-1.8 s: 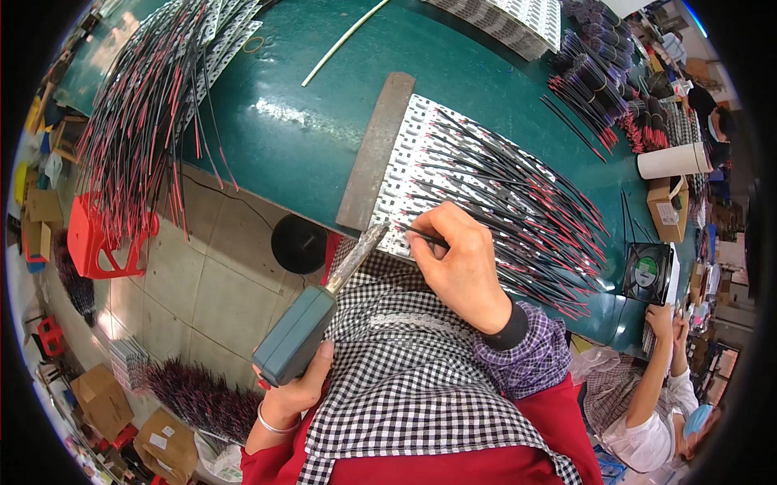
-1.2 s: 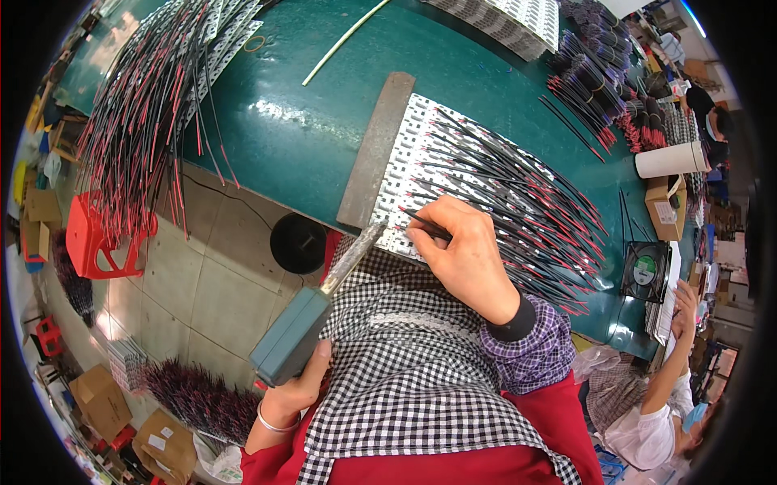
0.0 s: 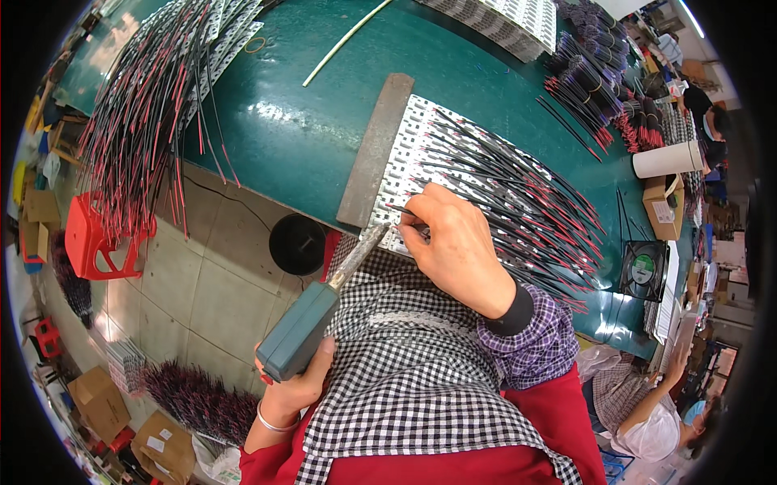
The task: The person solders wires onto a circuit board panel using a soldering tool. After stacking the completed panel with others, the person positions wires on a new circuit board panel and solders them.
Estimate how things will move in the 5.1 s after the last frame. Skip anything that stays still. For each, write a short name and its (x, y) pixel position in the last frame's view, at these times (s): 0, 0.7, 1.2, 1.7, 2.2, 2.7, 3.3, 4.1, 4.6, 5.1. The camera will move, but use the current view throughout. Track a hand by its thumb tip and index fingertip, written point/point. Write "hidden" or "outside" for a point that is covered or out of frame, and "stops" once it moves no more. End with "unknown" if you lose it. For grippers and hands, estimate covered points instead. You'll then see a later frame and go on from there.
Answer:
teal soldering gun: (301, 326) (281, 331) (294, 335) (299, 332) (297, 338) (304, 336) (291, 341) (296, 335) (357, 228) (255, 295)
circuit board panel covered in wires: (465, 187) (465, 187) (465, 187) (465, 187) (465, 187) (465, 187) (465, 187) (465, 187) (460, 194) (455, 127)
few black red-tipped wires: (421, 223) (446, 229) (428, 253) (427, 253) (426, 253) (430, 248) hidden hidden hidden hidden
left hand: (327, 344)/(318, 322) (314, 348)/(300, 318) (319, 350)/(311, 331) (323, 353)/(314, 328) (321, 353)/(313, 334) (324, 353)/(317, 337) (321, 357)/(314, 335) (323, 351)/(316, 331) (356, 236)/(339, 215) (277, 257)/(264, 249)
right hand: (408, 225)/(416, 223) (418, 240)/(410, 202) (408, 246)/(413, 245) (410, 243)/(411, 240) (407, 244)/(412, 246) (407, 243)/(412, 244) (408, 247)/(412, 242) (406, 236)/(415, 232) (471, 191)/(484, 132) (524, 152)/(545, 93)

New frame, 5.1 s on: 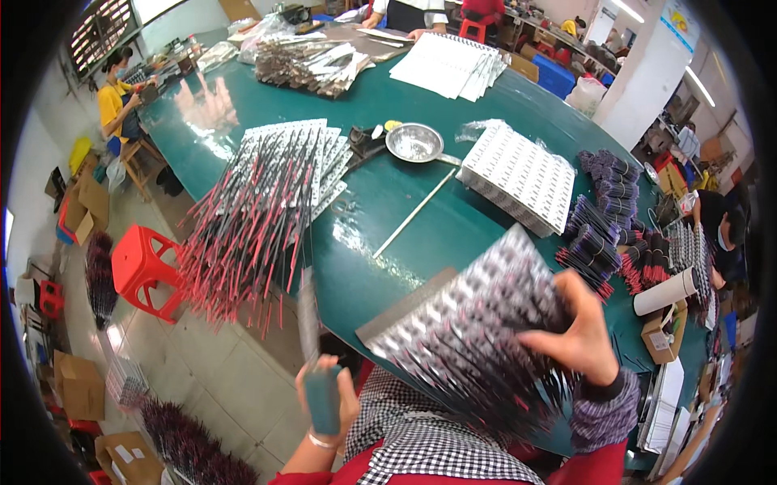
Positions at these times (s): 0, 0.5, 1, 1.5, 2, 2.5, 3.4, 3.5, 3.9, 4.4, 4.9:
teal soldering gun: (321, 390) (269, 418) (378, 343) (343, 313) (383, 342) (363, 329) (344, 342) (338, 347) (346, 361) (444, 367) (459, 370)
circuit board panel covered in wires: (476, 325) (290, 169) (282, 149) stops
white circuit board panel: (520, 170) (520, 170) (530, 177) (492, 343) (467, 346) stops
flat metal weight bar: (403, 306) (403, 306) (403, 306) (417, 299) (431, 299) stops
bunch of black red-tipped wires: (585, 274) (585, 274) (585, 274) (585, 274) (585, 274) (585, 274) (589, 290) (587, 291) (612, 293) (595, 334) (563, 356)
left hand: (343, 370)/(336, 363) (280, 408)/(277, 399) (377, 350)/(368, 333) (372, 335)/(359, 317) (387, 345)/(378, 334) (373, 340)/(360, 326) (353, 345)/(337, 333) (349, 351)/(334, 339) (369, 366)/(353, 351) (474, 402)/(460, 364) (476, 400)/(468, 373)
right hand: (516, 337)/(541, 294) (303, 167)/(329, 147) (535, 224)/(535, 198) (494, 402)/(488, 379) (549, 229)/(552, 207) (536, 224)/(539, 202) (557, 278)/(568, 271) (559, 277)/(566, 273) (582, 276)/(585, 272) (552, 327)/(555, 321) (544, 350)/(546, 347)

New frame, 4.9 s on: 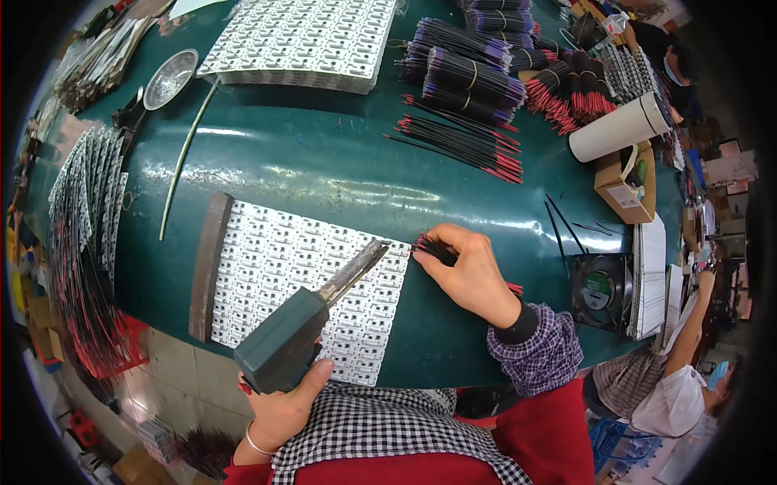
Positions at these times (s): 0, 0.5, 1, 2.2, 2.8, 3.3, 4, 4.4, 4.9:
teal soldering gun: (287, 336) (325, 335) (330, 336) (307, 347) (314, 352) (325, 352) (323, 354) (303, 364) (300, 363)
bunch of black red-tipped wires: (455, 258) (452, 259) (449, 259) (452, 255) (450, 272) (450, 273) (451, 268) (451, 268) (450, 287)
left hand: (327, 367)/(304, 333) (349, 359)/(337, 343) (351, 356)/(340, 343) (342, 371)/(323, 341) (341, 371)/(332, 360) (345, 371)/(338, 360) (343, 371)/(337, 358) (337, 378)/(329, 368) (333, 386)/(317, 356)
right hand: (422, 255)/(427, 248) (422, 252)/(427, 247) (422, 253)/(428, 247) (425, 254)/(426, 243) (420, 269)/(424, 262) (421, 268)/(425, 261) (421, 267)/(425, 257) (420, 268)/(427, 257) (422, 281)/(422, 267)

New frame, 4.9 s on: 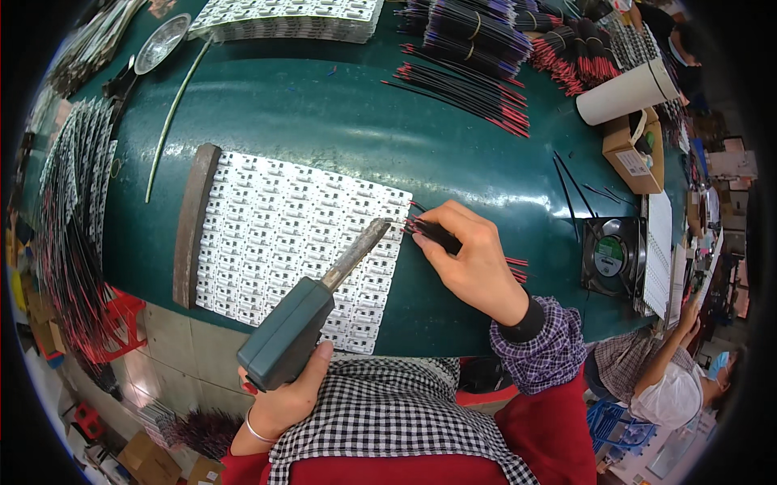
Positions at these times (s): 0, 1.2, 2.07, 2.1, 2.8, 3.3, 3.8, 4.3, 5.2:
teal soldering gun: (290, 330) (314, 329) (306, 336) (301, 338) (297, 341) (315, 330) (293, 341) (293, 345) (303, 345)
bunch of black red-tipped wires: (454, 242) (452, 244) (451, 237) (451, 237) (457, 255) (458, 249) (456, 253) (450, 261) (450, 258)
left hand: (326, 355)/(308, 321) (335, 349)/(326, 334) (331, 354)/(324, 342) (329, 354)/(322, 344) (328, 355)/(320, 346) (337, 348)/(328, 332) (327, 355)/(318, 346) stops
right hand: (423, 236)/(423, 221) (416, 239)/(424, 229) (417, 237)/(422, 225) (416, 237)/(422, 225) (425, 247)/(422, 237) (431, 244)/(422, 235) (427, 246)/(420, 234) (412, 259)/(419, 247) (415, 254)/(421, 243)

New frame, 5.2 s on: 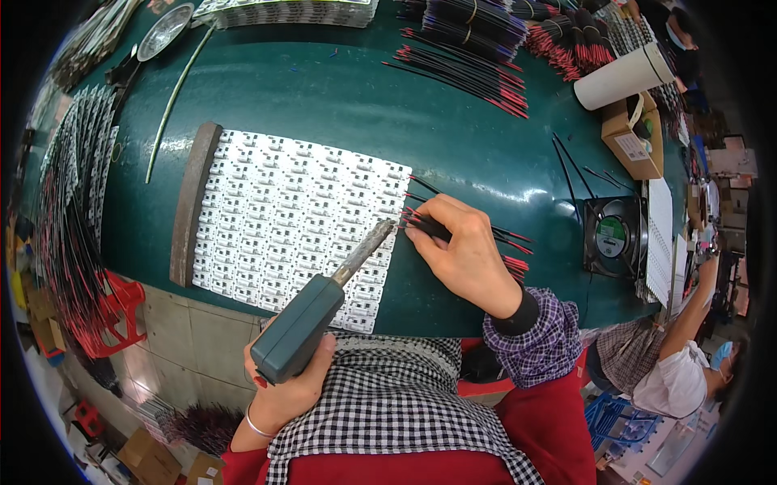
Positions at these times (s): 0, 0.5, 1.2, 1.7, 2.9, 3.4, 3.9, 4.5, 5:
teal soldering gun: (301, 325) (307, 324) (281, 333) (295, 338) (307, 340) (288, 347) (290, 348) (303, 347) (300, 352)
bunch of black red-tipped wires: (452, 235) (451, 227) (457, 235) (446, 251) (447, 242) (447, 250) (443, 265) (442, 265) (443, 258)
left hand: (326, 344)/(320, 328) (328, 343)/(321, 324) (319, 354)/(301, 326) (324, 353)/(316, 342) (327, 357)/(319, 339) (321, 359)/(310, 346) (320, 362)/(310, 349) stops
right hand: (416, 231)/(422, 220) (415, 230)/(420, 217) (433, 230)/(433, 215) (413, 249)/(412, 234) (410, 245)/(416, 234) (415, 248)/(416, 236) (406, 264)/(411, 251) (406, 262)/(410, 251) (409, 260)/(415, 246)

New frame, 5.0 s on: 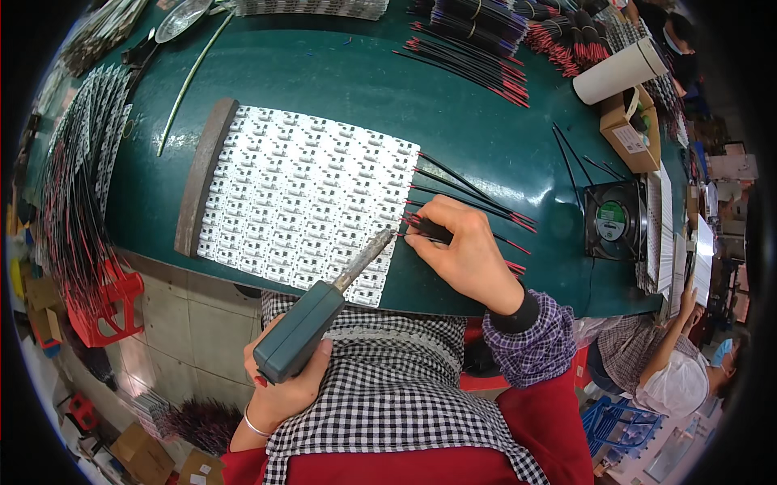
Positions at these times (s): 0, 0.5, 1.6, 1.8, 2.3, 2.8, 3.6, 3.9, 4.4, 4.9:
teal soldering gun: (302, 329) (289, 334) (303, 336) (297, 337) (301, 339) (286, 344) (299, 348) (300, 348) (298, 351) (279, 357)
bunch of black red-tipped wires: (449, 235) (448, 234) (440, 257) (440, 257) (441, 252) (443, 255) (438, 270) stops
left hand: (325, 343)/(317, 325) (320, 349)/(313, 337) (322, 353)/(315, 340) (320, 356)/(313, 344) (321, 356)/(315, 340) (315, 357)/(307, 347) (319, 365)/(311, 349) (319, 365)/(312, 353) (317, 368)/(309, 352) (309, 370)/(301, 359)
right hand: (415, 237)/(421, 223) (413, 238)/(419, 224) (409, 253)/(411, 242) (409, 254)/(412, 244) (408, 255)/(407, 236) (412, 252)/(411, 236) (405, 267)/(409, 259) (406, 267)/(411, 257) (404, 267)/(408, 254) (407, 269)/(406, 253)

